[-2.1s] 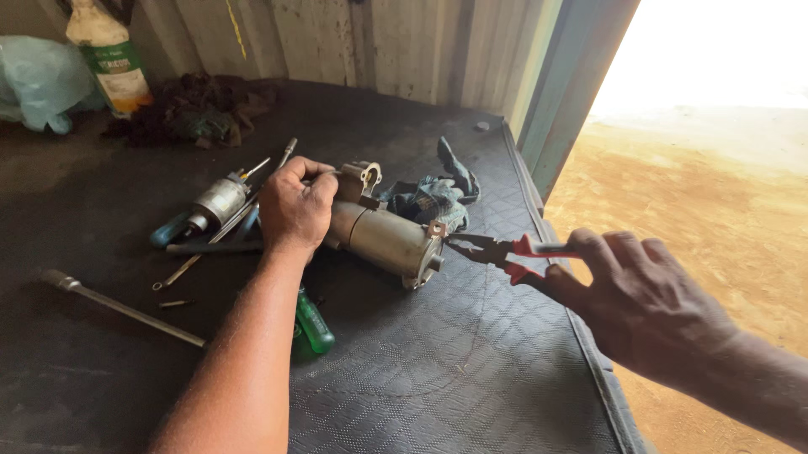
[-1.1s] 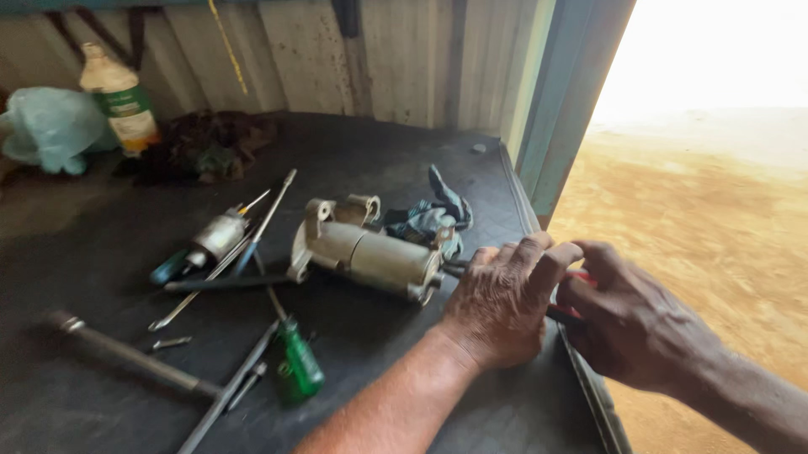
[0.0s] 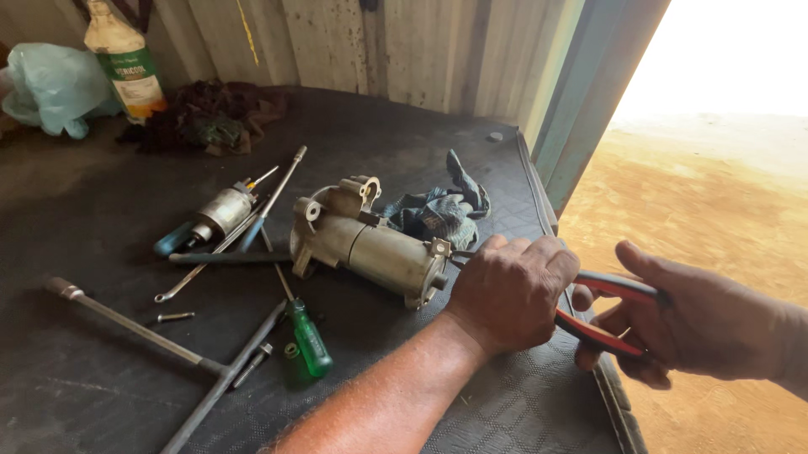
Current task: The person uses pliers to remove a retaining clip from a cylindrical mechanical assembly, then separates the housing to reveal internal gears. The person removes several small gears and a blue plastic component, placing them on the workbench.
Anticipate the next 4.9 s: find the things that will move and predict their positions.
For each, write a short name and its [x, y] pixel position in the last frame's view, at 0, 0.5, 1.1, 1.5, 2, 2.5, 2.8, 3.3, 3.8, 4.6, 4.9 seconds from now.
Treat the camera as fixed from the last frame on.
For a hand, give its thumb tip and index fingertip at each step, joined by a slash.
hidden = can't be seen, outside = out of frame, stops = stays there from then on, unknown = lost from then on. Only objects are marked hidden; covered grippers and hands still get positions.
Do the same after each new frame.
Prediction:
red and gray pliers: [571, 305] [560, 288] [583, 330] [500, 356] [495, 354] [494, 352] [569, 318] [511, 292] [509, 289] [499, 291] [498, 291]
cylindrical metal starter motor: [369, 246] [369, 246] [369, 246] [369, 246] [376, 242] [348, 249] [309, 233] [294, 227] [278, 230] [274, 230] [271, 232]
left hand: [568, 288]/[561, 277] [541, 283]/[560, 251] [566, 334]/[585, 305] [505, 258]/[513, 246] [429, 264]/[452, 250] [424, 295]/[450, 284] [418, 262]/[440, 258] [426, 229]/[430, 234] [426, 231]/[432, 234] [426, 230]/[430, 236] [423, 229]/[427, 239]
right hand: [630, 249]/[584, 311] [592, 339]/[584, 309] [586, 361]/[605, 353] [511, 424]/[523, 382] [524, 415]/[540, 392] [519, 404]/[526, 368] [589, 354]/[599, 378] [557, 347]/[536, 336] [543, 328]/[534, 315] [527, 308]/[515, 324] [524, 297]/[512, 323]

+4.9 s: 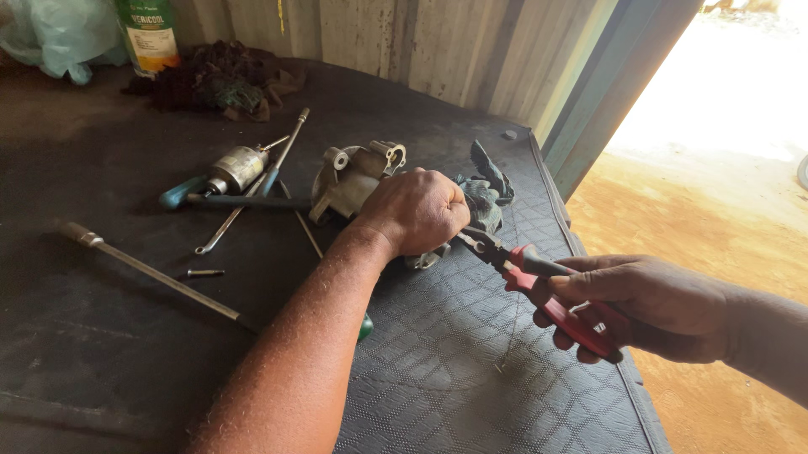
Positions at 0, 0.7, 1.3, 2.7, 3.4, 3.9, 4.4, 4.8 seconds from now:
red and gray pliers: [528, 272] [543, 273] [534, 270] [535, 251] [532, 253] [529, 273] [530, 271] [538, 269]
right hand: [554, 279]/[536, 304] [574, 298]/[563, 293] [574, 278]/[552, 281] [559, 303]/[545, 271] [546, 301]/[530, 258] [550, 266]/[534, 282] [548, 278]/[539, 288] [550, 299]/[553, 302]

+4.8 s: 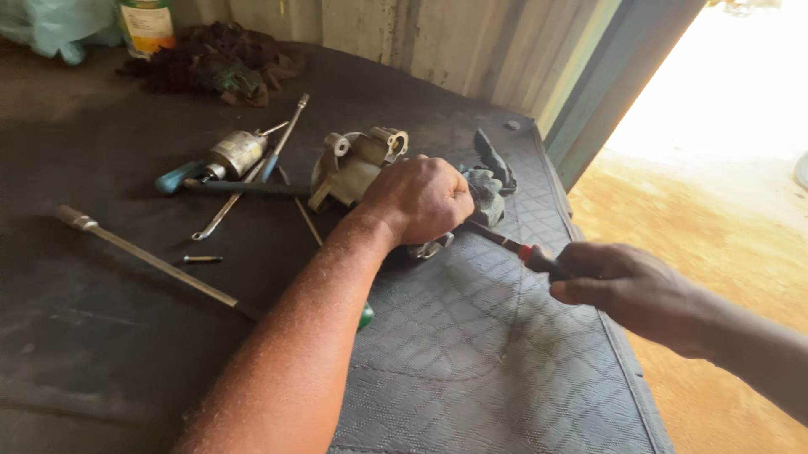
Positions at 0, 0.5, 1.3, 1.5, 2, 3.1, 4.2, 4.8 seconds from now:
red and gray pliers: [540, 260] [496, 332] stops
cylindrical metal starter motor: [357, 174] [360, 173] [409, 218] [400, 207] [392, 203] [394, 203] [398, 199] [418, 188]
left hand: [463, 197]/[462, 208] [464, 198]/[472, 192] [475, 154]/[461, 124] [405, 98]/[384, 81] [360, 105]/[355, 133] [345, 110]/[351, 147] [354, 123]/[344, 140] [456, 200]/[365, 115]
right hand: [552, 290]/[555, 293] [507, 253]/[516, 255] [465, 230]/[477, 230] [456, 220]/[473, 231] [466, 232]/[476, 232] [459, 219]/[467, 239] [417, 252]/[464, 229] [430, 233]/[480, 184]

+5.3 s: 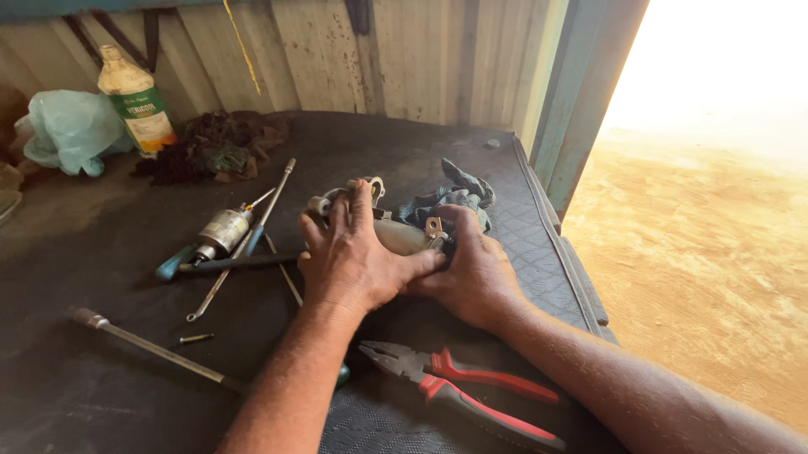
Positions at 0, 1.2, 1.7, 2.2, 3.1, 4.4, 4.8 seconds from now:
blue-gray checked rag: [454, 198] [454, 198] [454, 198] [454, 205] [483, 251] [448, 222] [478, 272]
right hand: [406, 287]/[449, 209] [454, 237]/[466, 252] [450, 250]/[463, 251] [481, 213]/[483, 190] [462, 243]/[477, 255] [460, 255]/[472, 251] [460, 259]/[456, 255]

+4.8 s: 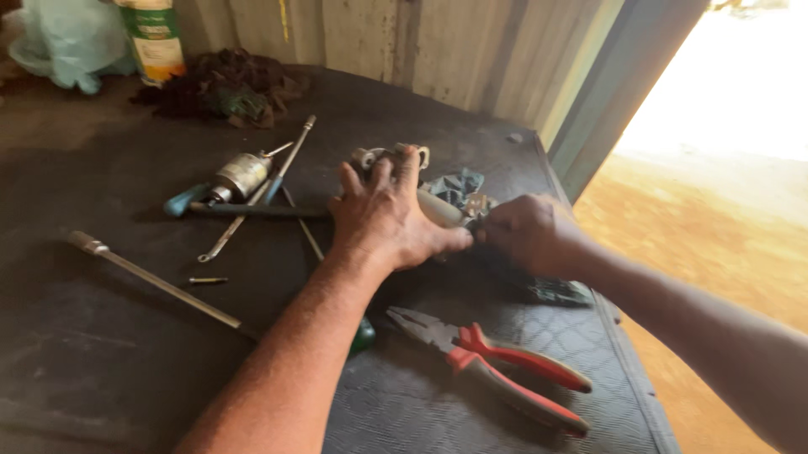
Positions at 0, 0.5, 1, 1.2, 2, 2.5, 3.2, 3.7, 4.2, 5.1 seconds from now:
red and gray pliers: [475, 352] [475, 352] [475, 352] [475, 352] [475, 352] [475, 352] [475, 352] [479, 351] [589, 305] [582, 314]
cylindrical metal starter motor: [433, 208] [431, 209] [430, 209] [432, 208] [429, 213] [431, 211] [431, 211] [426, 210] [421, 211] [426, 193]
blue-gray checked rag: [495, 259] [503, 259] [501, 254] [491, 252] [497, 130] [486, 44] [474, 176] stops
left hand: [467, 244]/[409, 141] [462, 250]/[410, 144] [462, 252]/[411, 145] [464, 250]/[410, 145] [460, 260]/[407, 142] [465, 257]/[415, 140] [465, 256]/[410, 140] [464, 254]/[412, 144] [459, 253]/[412, 141] [438, 195]/[387, 136]
right hand: [482, 243]/[476, 239] [487, 234]/[479, 233] [482, 233]/[492, 251] [483, 236]/[490, 239] [521, 107]/[510, 95] [565, 18]/[561, 14] [520, 222]/[536, 181] [505, 405]/[505, 368] [640, 377]/[611, 352] [635, 377]/[571, 348]

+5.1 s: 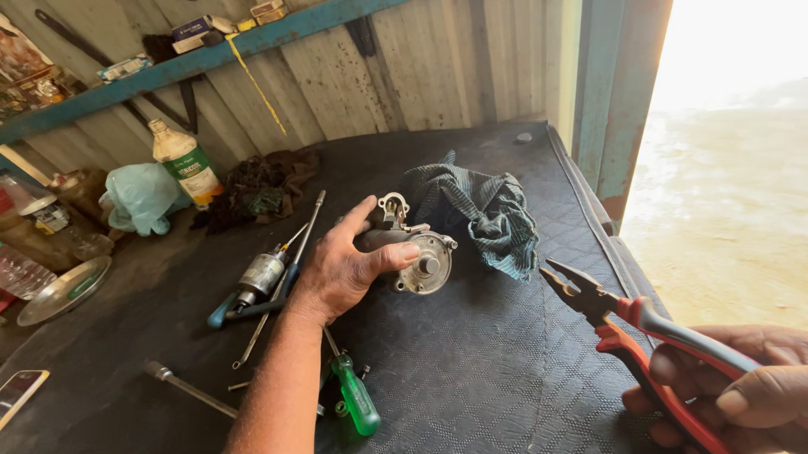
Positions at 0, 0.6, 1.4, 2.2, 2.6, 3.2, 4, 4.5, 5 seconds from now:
red and gray pliers: [634, 333] [600, 335] [561, 310] [577, 313] [584, 294] [579, 292] [579, 293] [585, 289] [593, 285]
left hand: [409, 256]/[367, 200] [414, 258]/[370, 200] [456, 290]/[392, 203] [461, 281]/[398, 206] stops
right hand: [731, 404]/[645, 372] [690, 399]/[612, 358] [634, 358]/[600, 334] [642, 350]/[623, 319] [643, 324]/[639, 307] [633, 321]/[629, 306] [633, 317]/[625, 292] [654, 337]/[604, 288] [650, 317]/[637, 284]

